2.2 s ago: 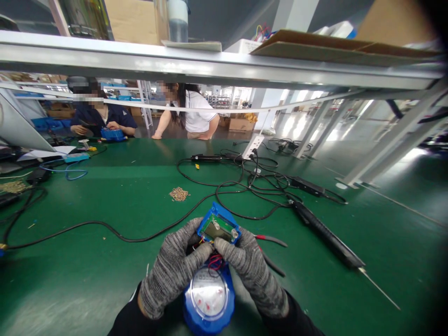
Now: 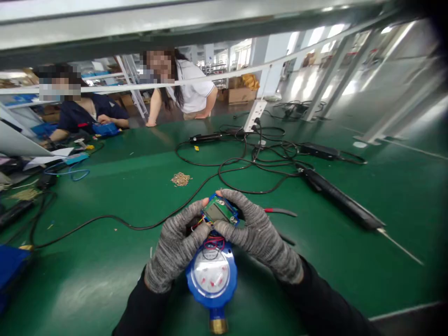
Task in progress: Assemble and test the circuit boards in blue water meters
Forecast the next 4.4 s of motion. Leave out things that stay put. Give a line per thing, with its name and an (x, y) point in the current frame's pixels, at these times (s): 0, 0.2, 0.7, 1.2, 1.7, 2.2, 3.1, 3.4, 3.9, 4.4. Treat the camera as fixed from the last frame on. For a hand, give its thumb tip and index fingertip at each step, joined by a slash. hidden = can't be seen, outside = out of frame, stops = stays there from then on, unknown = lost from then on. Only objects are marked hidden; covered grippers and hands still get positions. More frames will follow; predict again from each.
blue water meter with wired circuit board: (212, 255) (206, 253) (208, 255) (208, 256) (208, 255) (207, 251) (205, 255) (202, 257) stops
red-handled cutting pliers: (274, 220) (274, 220) (274, 220) (274, 220) (274, 220) (274, 220) (270, 220) (282, 223) (253, 216) (248, 215)
left hand: (206, 224)/(202, 201) (203, 225)/(201, 202) (205, 225)/(202, 202) (206, 226)/(201, 202) (203, 225)/(202, 202) (209, 229)/(198, 203) (201, 205)/(204, 185) (204, 211)/(214, 191) (199, 212)/(215, 192) (199, 212)/(215, 192)
right hand: (211, 222)/(215, 192) (211, 224)/(215, 194) (213, 225)/(217, 193) (212, 223)/(217, 193) (213, 223)/(217, 194) (210, 226)/(215, 195) (275, 225)/(271, 218) (281, 224)/(275, 215) (255, 213)/(245, 196) (244, 209)/(241, 195)

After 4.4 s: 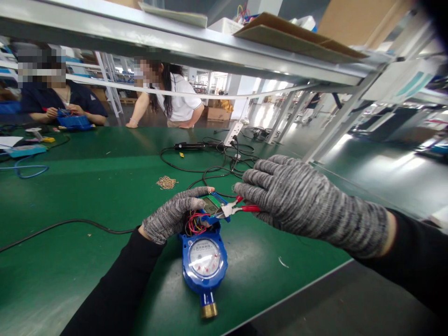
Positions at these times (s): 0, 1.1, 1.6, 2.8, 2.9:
right hand: (242, 200)/(239, 191) (252, 204)/(244, 197) (249, 208)/(240, 199) stops

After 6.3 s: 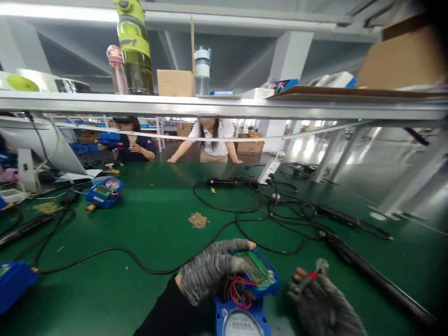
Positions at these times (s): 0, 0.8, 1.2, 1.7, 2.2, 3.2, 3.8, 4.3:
blue water meter with wired circuit board: (243, 301) (250, 321) stops
red-handled cutting pliers: (316, 276) (347, 297) (309, 290) (304, 286) stops
right hand: (317, 280)/(314, 276) (341, 298)/(324, 265) (313, 291)/(293, 264) (306, 284)/(291, 261) (308, 282)/(295, 264) (305, 285)/(291, 263) (307, 282)/(295, 267) (305, 284)/(288, 264)

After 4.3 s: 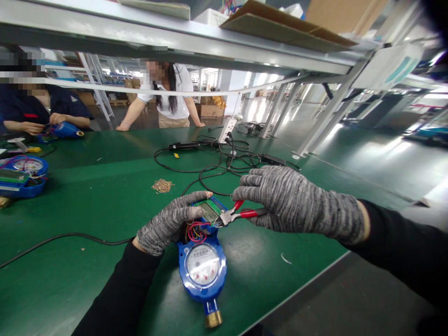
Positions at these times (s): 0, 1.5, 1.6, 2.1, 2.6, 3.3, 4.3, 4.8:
blue water meter with wired circuit board: (202, 250) (207, 249) (208, 249) (206, 245) (207, 241) (207, 243) (207, 229) (204, 230)
red-handled cutting pliers: (242, 212) (261, 211) (262, 205) (267, 210) stops
left hand: (205, 212)/(213, 194) (209, 208)/(207, 188) (209, 206)/(201, 185) (199, 204)/(187, 195) (196, 210)/(181, 203) (194, 211)/(181, 204) (194, 214)/(174, 209) (196, 213)/(176, 207)
right hand: (245, 210)/(235, 200) (253, 201)/(250, 212) (255, 205)/(256, 215) (216, 212)/(217, 215) (212, 211)/(209, 215) (219, 207)/(218, 210) (228, 226)/(217, 223) (216, 219)/(214, 221)

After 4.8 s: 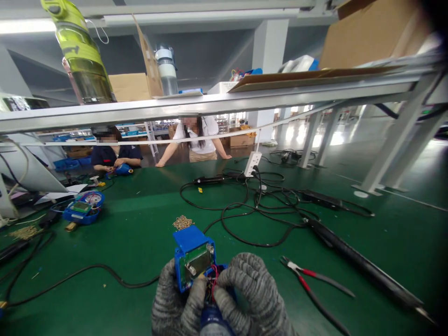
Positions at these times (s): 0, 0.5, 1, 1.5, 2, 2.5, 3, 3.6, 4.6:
blue water meter with wired circuit board: (209, 301) (214, 307) (218, 313) (214, 317) (216, 318) (214, 319) (215, 319) (211, 314) (214, 312)
left hand: (200, 274)/(183, 260) (205, 279)/(187, 264) (208, 280)/(189, 265) (205, 278)/(191, 258) (206, 281)/(191, 261) (202, 280)/(204, 260) (204, 281)/(208, 262) (189, 269)/(197, 250) (196, 262)/(202, 245)
right hand: (224, 287)/(221, 290) (220, 286)/(226, 285) (234, 275)/(230, 277) (233, 279)/(228, 277) (227, 274)/(230, 279) (224, 279)/(226, 279) (227, 285)/(230, 286) (212, 265)/(213, 267) (209, 256)/(208, 267)

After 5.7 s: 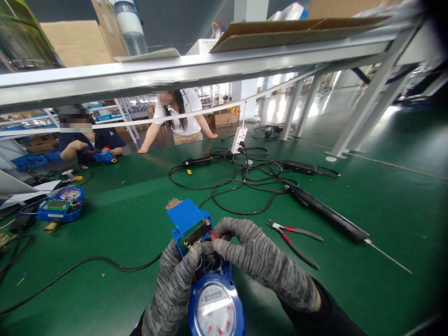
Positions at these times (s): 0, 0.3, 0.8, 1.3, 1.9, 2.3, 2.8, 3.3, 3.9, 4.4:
left hand: (203, 244)/(205, 232) (203, 243)/(206, 242) (200, 235)/(205, 245) (203, 234)/(205, 241) (201, 238)/(206, 253) (196, 238)/(200, 253) (193, 248)/(206, 233) (191, 253)/(199, 232) (193, 248)/(188, 227) (201, 255)/(196, 242)
right hand: (217, 240)/(215, 241) (224, 229)/(219, 230) (219, 220)/(216, 222) (217, 228)/(211, 221) (219, 223)/(219, 223) (213, 224)/(213, 224) (204, 233)/(206, 232) (197, 228)/(195, 228) (216, 252)/(212, 239) (214, 247)/(207, 234)

